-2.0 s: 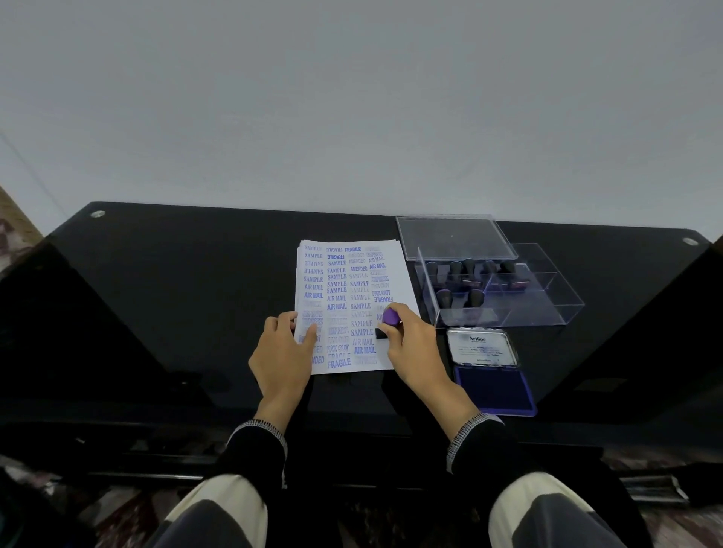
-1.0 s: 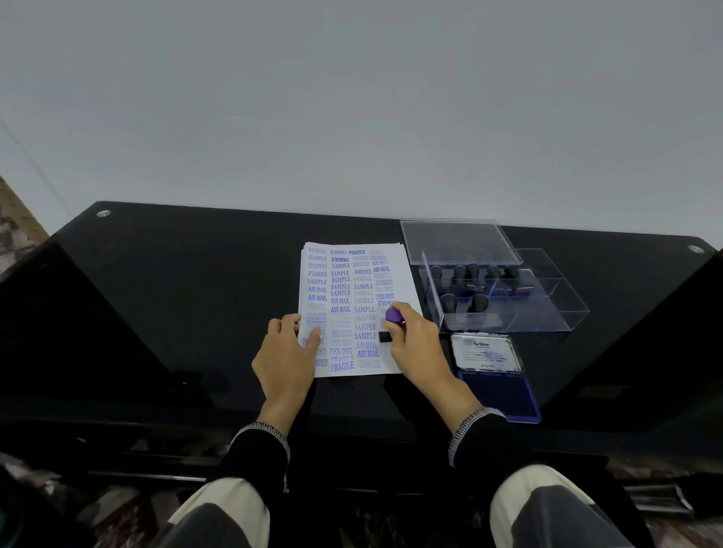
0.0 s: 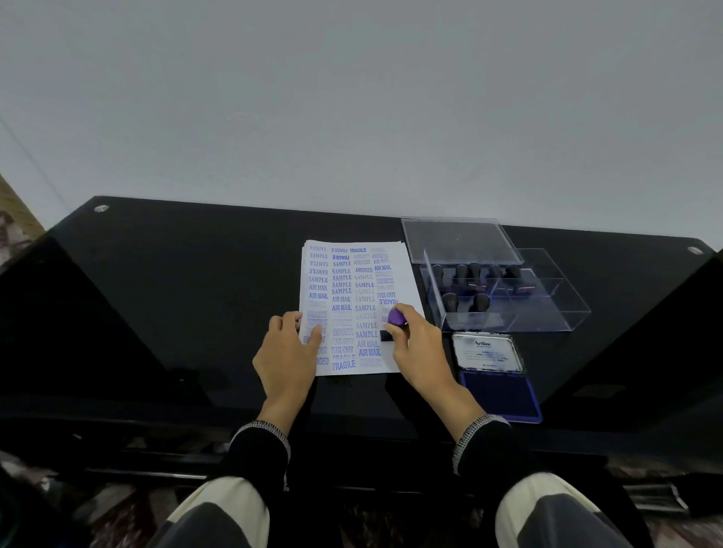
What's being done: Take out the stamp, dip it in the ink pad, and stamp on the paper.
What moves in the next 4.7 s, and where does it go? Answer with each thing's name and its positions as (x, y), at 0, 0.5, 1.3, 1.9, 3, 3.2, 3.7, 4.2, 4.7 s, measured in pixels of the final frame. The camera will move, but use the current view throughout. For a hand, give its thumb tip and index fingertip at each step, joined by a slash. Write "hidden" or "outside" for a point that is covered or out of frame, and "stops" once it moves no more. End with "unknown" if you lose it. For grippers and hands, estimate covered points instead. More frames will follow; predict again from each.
black rubber stamp with purple cap: (394, 324) (394, 320) (393, 319) (394, 326) (394, 322) (394, 322) (400, 321) (430, 309) (440, 319)
left hand: (316, 323)/(301, 319) (316, 323)/(300, 318) (316, 323)/(300, 318) (317, 323)/(301, 318) (316, 323)/(301, 319) (317, 323)/(301, 318) (318, 323)/(301, 317) (319, 323)/(301, 317) (320, 331)/(313, 326)
right hand: (392, 324)/(390, 315) (391, 316)/(390, 311) (392, 316)/(388, 310) (392, 327)/(390, 315) (391, 322)/(388, 311) (391, 322)/(389, 311) (400, 316)/(398, 306) (440, 301)/(438, 291) (439, 316)/(439, 302)

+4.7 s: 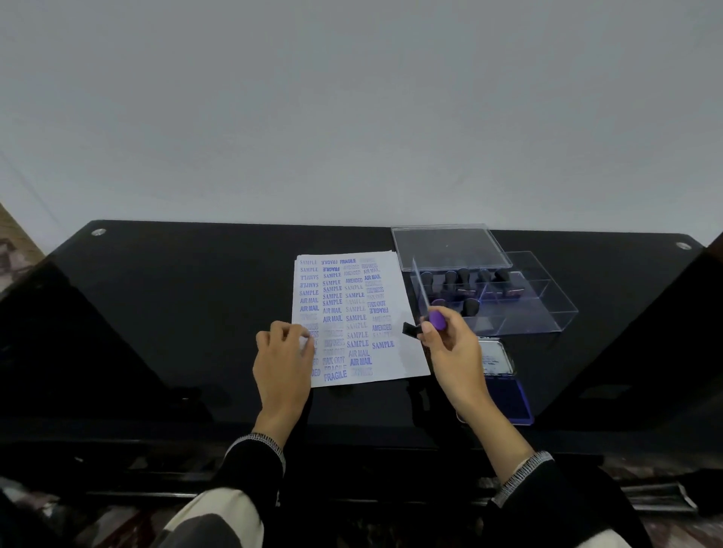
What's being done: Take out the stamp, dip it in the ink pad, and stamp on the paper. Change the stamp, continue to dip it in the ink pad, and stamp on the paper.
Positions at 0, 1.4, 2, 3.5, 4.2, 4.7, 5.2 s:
black rubber stamp with purple cap: (427, 325) (484, 280) (470, 276) hidden hidden (480, 316) (480, 316)
black rubber stamp with purple cap: (470, 308) (470, 308) (470, 308) (470, 308) (475, 298) (510, 353) (525, 370)
left hand: (311, 342)/(305, 338) (383, 346)/(380, 339) (384, 346)/(378, 338) (384, 345)/(379, 338) (385, 346)/(379, 339) (407, 355)/(410, 354) (477, 413)/(464, 367)
right hand: (426, 323)/(425, 308) (484, 271)/(486, 277) (474, 259)/(474, 265) (481, 295)/(483, 283) (463, 284)/(469, 284) (498, 345)/(500, 345) (505, 365)/(515, 366)

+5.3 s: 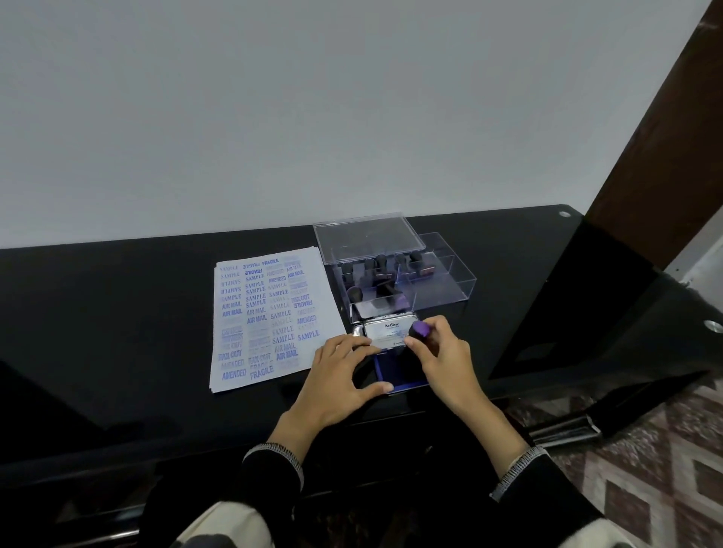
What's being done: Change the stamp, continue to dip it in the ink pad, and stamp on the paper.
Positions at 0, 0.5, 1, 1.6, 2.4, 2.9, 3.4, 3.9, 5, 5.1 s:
black rubber stamp with purple cap: (418, 336) (406, 343) (406, 347) (405, 345) (406, 346) (404, 343) (405, 345) (406, 348) (403, 346) (401, 343)
left hand: (394, 384)/(382, 344) (269, 341)/(271, 331) (246, 345)/(229, 334) (247, 347)/(225, 337) (247, 348)/(229, 341) stops
right hand: (407, 336)/(417, 332) (400, 345)/(405, 326) (400, 349)/(406, 333) (400, 347)/(406, 331) (401, 349)/(406, 333) (400, 346)/(404, 332) (401, 349)/(403, 334) (403, 350)/(405, 335) (402, 349)/(406, 334) (394, 345)/(400, 332)

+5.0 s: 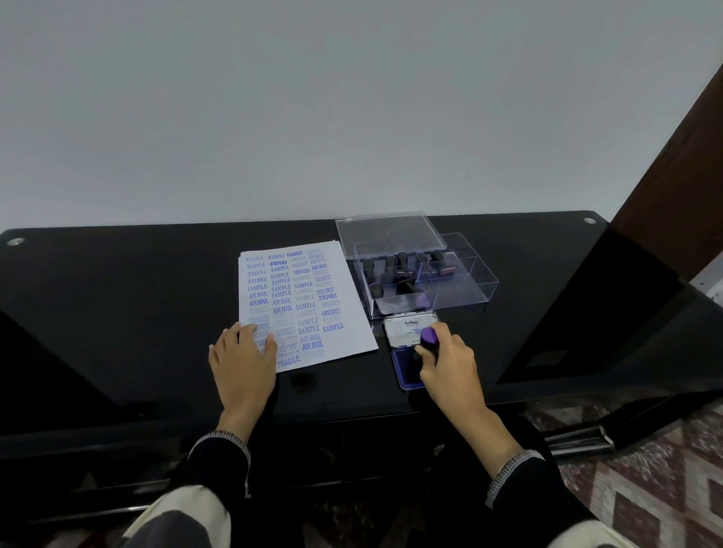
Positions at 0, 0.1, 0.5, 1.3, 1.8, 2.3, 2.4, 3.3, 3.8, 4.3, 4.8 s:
black rubber stamp with purple cap: (427, 343) (426, 341) (354, 318) (334, 319) (334, 322) (334, 322) (334, 324) (333, 321) (332, 320) (333, 323) (349, 302)
left hand: (268, 337)/(253, 329) (269, 337)/(252, 329) (301, 343)/(301, 327) (307, 347)/(319, 333) (306, 347)/(321, 335) (272, 333)/(271, 323) (265, 334)/(246, 323) (271, 334)/(249, 323) stops
right hand: (422, 347)/(427, 332) (415, 342)/(422, 330) (345, 317)/(349, 315) (326, 320)/(332, 312) (325, 323)/(333, 315) (325, 323)/(333, 315) (326, 324)/(333, 315) (325, 321)/(332, 314) (325, 321)/(330, 313) (327, 324)/(332, 317) (346, 295)/(349, 293)

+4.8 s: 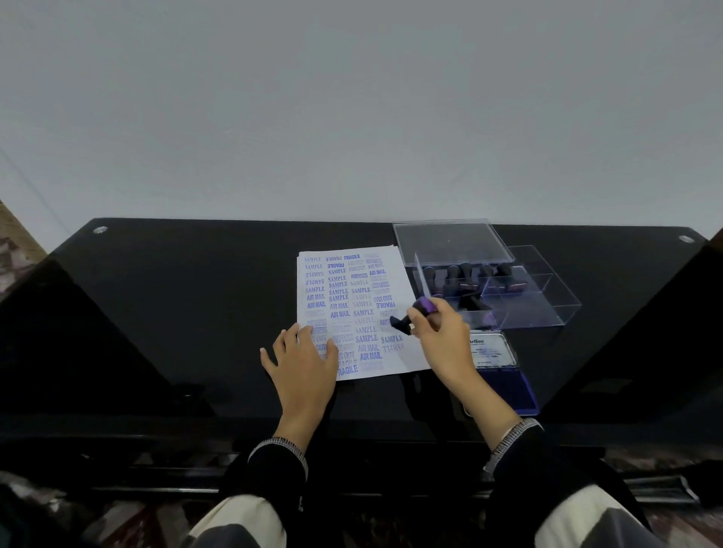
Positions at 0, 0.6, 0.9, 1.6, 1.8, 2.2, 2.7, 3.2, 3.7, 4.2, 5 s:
black rubber stamp with purple cap: (413, 315) (415, 317) (435, 296) (486, 289) (492, 296) (521, 362) (509, 370) (504, 371) (505, 372) (511, 382) (506, 372)
left hand: (329, 341)/(309, 330) (328, 340)/(309, 330) (337, 340)/(321, 327) (346, 346)/(335, 331) (347, 348)/(345, 335) (469, 411)/(454, 362) (477, 415)/(460, 358) (475, 414)/(460, 358) (348, 342)/(349, 327) (337, 346)/(323, 328) (338, 347)/(322, 328)
right hand: (410, 308)/(414, 305) (414, 312)/(417, 305) (425, 299)/(430, 285) (476, 291)/(485, 277) (484, 297)/(489, 289) (520, 339)/(515, 351) (497, 361)/(502, 365) (493, 366)/(501, 372) (495, 364)/(504, 372) (499, 378)/(503, 378) (498, 367)/(502, 371)

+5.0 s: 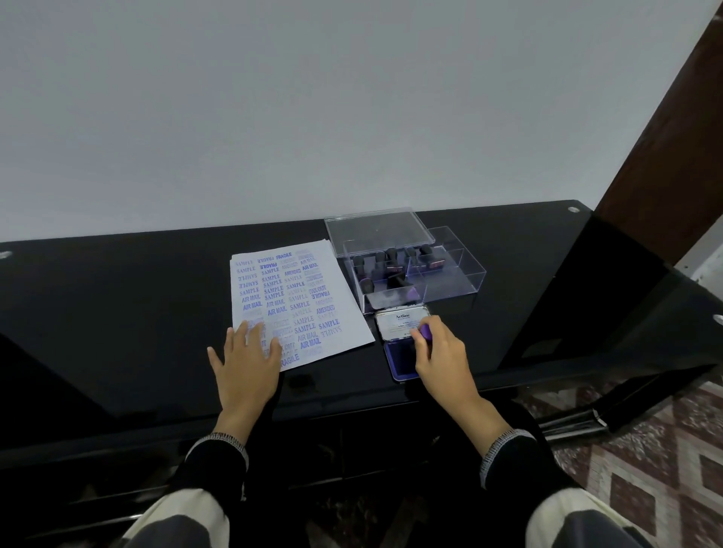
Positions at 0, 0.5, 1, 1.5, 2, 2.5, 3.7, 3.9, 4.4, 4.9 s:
black rubber stamp with purple cap: (424, 337) (359, 310) (332, 320) (331, 324) stops
left hand: (274, 339)/(258, 324) (274, 337)/(258, 321) (274, 336)/(258, 321) (275, 336)/(257, 321) (274, 336)/(257, 322) (274, 336)/(256, 322) (274, 337)/(257, 322) (274, 337)/(257, 322) (276, 335)/(224, 327) (282, 335)/(228, 334)
right hand: (417, 333)/(420, 336) (358, 300)/(355, 294) (327, 316)/(329, 317) (323, 321)/(327, 319) stops

